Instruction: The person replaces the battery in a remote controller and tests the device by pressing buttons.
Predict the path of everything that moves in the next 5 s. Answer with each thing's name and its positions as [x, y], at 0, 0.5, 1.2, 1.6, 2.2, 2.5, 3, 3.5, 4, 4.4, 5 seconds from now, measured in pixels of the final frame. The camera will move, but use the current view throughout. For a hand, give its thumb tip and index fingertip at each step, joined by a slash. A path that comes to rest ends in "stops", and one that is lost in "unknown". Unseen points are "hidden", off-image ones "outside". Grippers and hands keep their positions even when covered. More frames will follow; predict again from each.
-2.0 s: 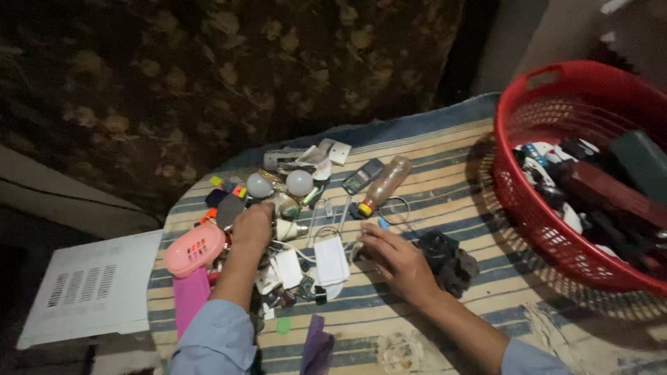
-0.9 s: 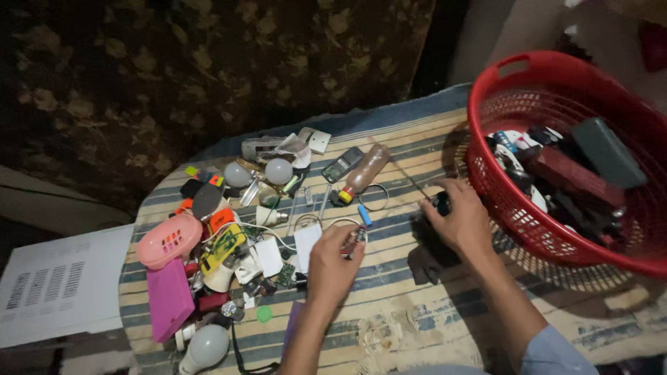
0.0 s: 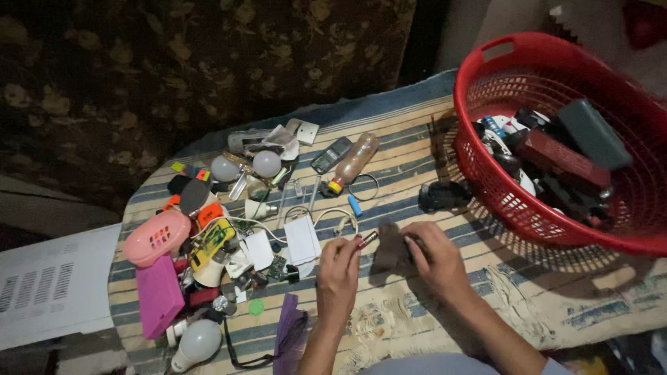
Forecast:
dark brown cloth: [392, 248] [386, 243] [394, 241] [380, 252] [371, 250] [381, 248] [380, 252] [380, 246] [379, 256] [381, 260] [380, 254]
red and black AA battery: [354, 245] [346, 241] [376, 263] [374, 263] [371, 263] [369, 263] [375, 259] [381, 254] [372, 252] [366, 250] hidden
left hand: [358, 254]/[357, 238] [345, 247]/[343, 237] [385, 260]/[386, 251] [367, 261]/[368, 247] [370, 256]/[368, 244] [381, 261]/[380, 258] [363, 259]/[364, 246] [375, 260]/[376, 254] [382, 264]/[375, 248] [370, 265]/[366, 245] [369, 267]/[377, 254]
right hand: [407, 243]/[404, 232] [396, 252]/[398, 236] [404, 235]/[401, 237] [391, 252]/[384, 238] [387, 249]/[377, 232] [388, 242]/[389, 245] [382, 252]/[377, 239] [389, 241]/[391, 249] [386, 249]/[387, 247] [385, 263]/[376, 249] [388, 255]/[381, 239]

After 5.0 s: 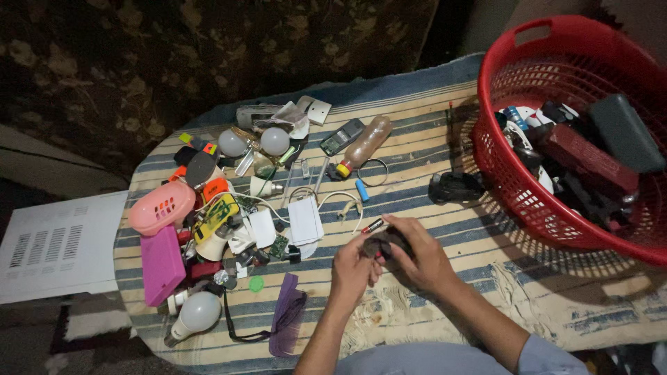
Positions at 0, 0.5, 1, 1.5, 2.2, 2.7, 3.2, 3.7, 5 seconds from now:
black remote controller with antenna: [455, 187] [455, 187] [455, 187] [455, 187] [455, 187] [433, 190] [402, 209] stops
dark brown cloth: [385, 243] [386, 233] [387, 240] [387, 245] [391, 247] [400, 244] stops
red and black AA battery: hidden hidden hidden hidden [363, 227] [371, 232] [377, 217] [392, 207] [400, 204]
left hand: [373, 254]/[382, 241] [383, 249]/[377, 240] [386, 255]/[385, 251] [377, 244]/[375, 241] [360, 229]/[359, 228] [372, 238]/[366, 227] [375, 226]/[369, 217] [389, 214]/[381, 206] [388, 212]/[384, 202]
right hand: [393, 244]/[387, 227] [397, 235]/[395, 226] [392, 242]/[394, 240] [395, 230]/[392, 254] [396, 242]/[396, 224] [438, 202]/[452, 184] [407, 225]/[429, 196] [405, 224]/[429, 187] [410, 225]/[434, 195]

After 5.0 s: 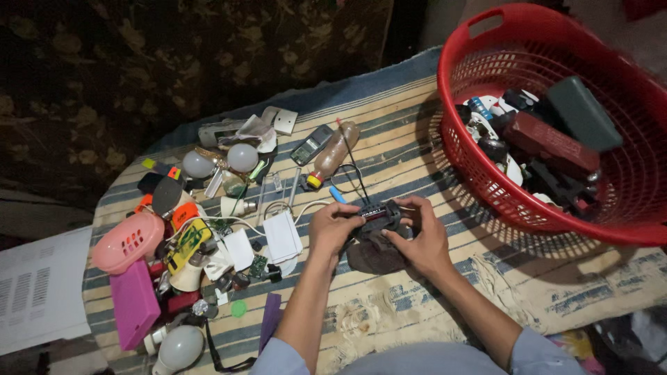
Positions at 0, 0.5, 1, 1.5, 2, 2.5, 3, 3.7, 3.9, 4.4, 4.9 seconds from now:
dark brown cloth: [375, 254] [375, 254] [365, 257] [371, 247] [361, 268] [381, 232] [356, 251] [365, 252] [361, 255] [370, 261] [362, 254]
red and black AA battery: hidden hidden [330, 251] [353, 243] [354, 256] [364, 253] hidden hidden hidden hidden hidden
left hand: [362, 221]/[358, 211] [342, 219]/[337, 214] [346, 249]/[341, 238] [350, 247]/[348, 238] [358, 262]/[357, 255] [355, 259]/[351, 251] [349, 253]/[347, 248] [345, 251]/[344, 248] [346, 252]/[345, 251] [353, 257]/[350, 251] [350, 251]/[351, 239]
right hand: [385, 233]/[405, 201] [386, 225]/[408, 196] [374, 246]/[382, 230] [391, 237]/[383, 226] [371, 268]/[368, 252] [398, 217]/[396, 230] [370, 259]/[357, 239] [368, 251]/[362, 240] [365, 250]/[362, 240] [369, 247]/[365, 233] [372, 246]/[372, 251]

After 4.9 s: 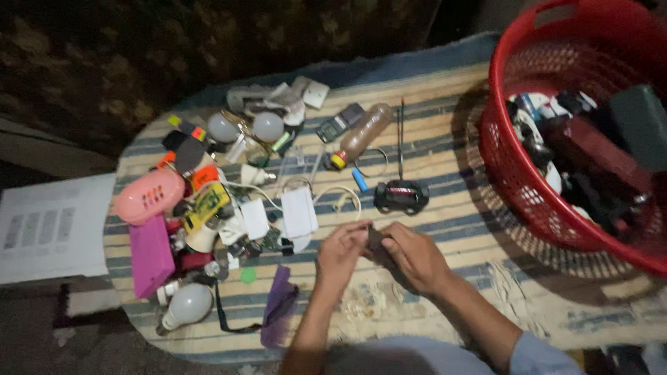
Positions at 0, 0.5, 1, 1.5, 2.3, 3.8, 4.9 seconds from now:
dark brown cloth: [377, 244] [372, 244] [388, 240] [363, 236] [354, 241] [371, 243] [357, 247]
left hand: [363, 238]/[366, 226] [364, 240]/[365, 222] [352, 233]/[356, 218] [359, 245]/[360, 224] [361, 249]/[363, 248] [359, 240]/[369, 242] [355, 237]/[361, 235]
right hand: [388, 236]/[387, 242] [374, 242]/[376, 242] [393, 227]/[393, 223] [365, 238]/[371, 220] [349, 242]/[349, 230] [380, 225]/[378, 238] [361, 241]/[366, 240]

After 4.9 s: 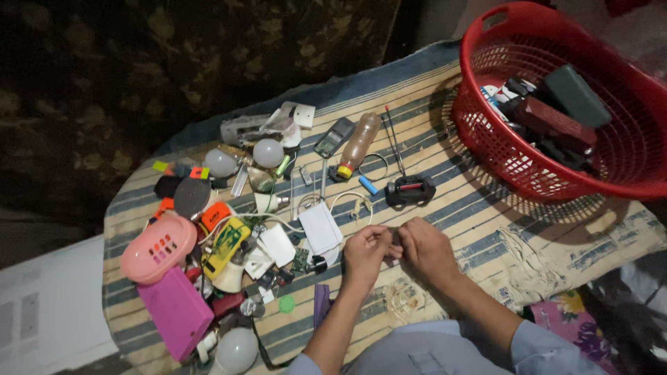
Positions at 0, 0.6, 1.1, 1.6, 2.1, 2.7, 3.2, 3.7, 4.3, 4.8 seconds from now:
dark brown cloth: [397, 242] [401, 255] [398, 248] [400, 251] [402, 251] [405, 250] [404, 243] [421, 232] [424, 237] [424, 237]
red and black AA battery: hidden [392, 229] [392, 238] [393, 246] [395, 245] [397, 243] [387, 237] [376, 231] [414, 188] [424, 196]
left hand: [387, 234]/[390, 232] [394, 235]/[389, 219] [389, 229]/[394, 229] [390, 230]/[394, 237] [391, 234]/[378, 234] [391, 234]/[384, 235] [394, 239]/[379, 220] [382, 233]/[360, 208] [399, 201]/[387, 180] [408, 214]/[395, 183]
right hand: [400, 235]/[403, 233] [397, 253]/[399, 241] [393, 256]/[395, 253] [398, 231]/[394, 225] [405, 230]/[399, 226] [397, 238]/[402, 221] [405, 220]/[405, 237] [411, 225]/[420, 211] [421, 196]/[430, 179] [422, 204]/[432, 193]

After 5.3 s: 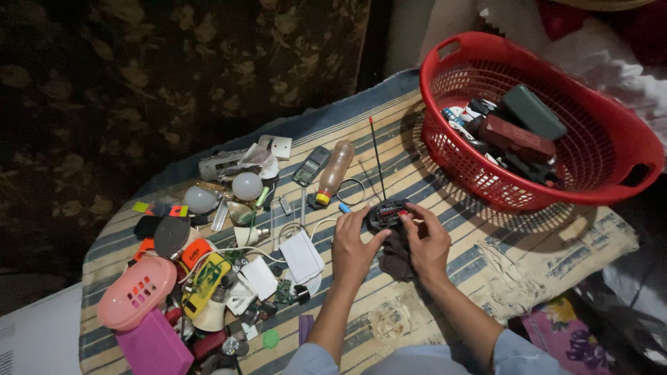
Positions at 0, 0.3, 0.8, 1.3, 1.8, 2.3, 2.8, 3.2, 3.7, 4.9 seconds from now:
black remote controller with antenna: [389, 214] [388, 216] [385, 216] [387, 217] [387, 218] [384, 219] [385, 218] [389, 222] [379, 240] [397, 233]
dark brown cloth: [396, 258] [396, 258] [396, 258] [396, 258] [393, 261] [398, 239] [412, 237] [412, 252] [414, 270] [411, 259]
left hand: [389, 233]/[368, 207] [388, 235]/[367, 208] [386, 234]/[365, 208] [387, 235]/[366, 206] [386, 233]/[366, 206] [385, 236]/[366, 207] [384, 238]/[365, 208] [385, 243]/[370, 209] [390, 248]/[367, 217] [396, 253]/[382, 217]
right hand: [405, 217]/[408, 207] [401, 218]/[406, 213] [395, 233]/[397, 215] [415, 222]/[415, 215] [388, 258]/[387, 248] [400, 219]/[400, 206] [408, 233]/[404, 214] [409, 258]/[393, 251] [403, 259]/[405, 244] [423, 236]/[420, 226]

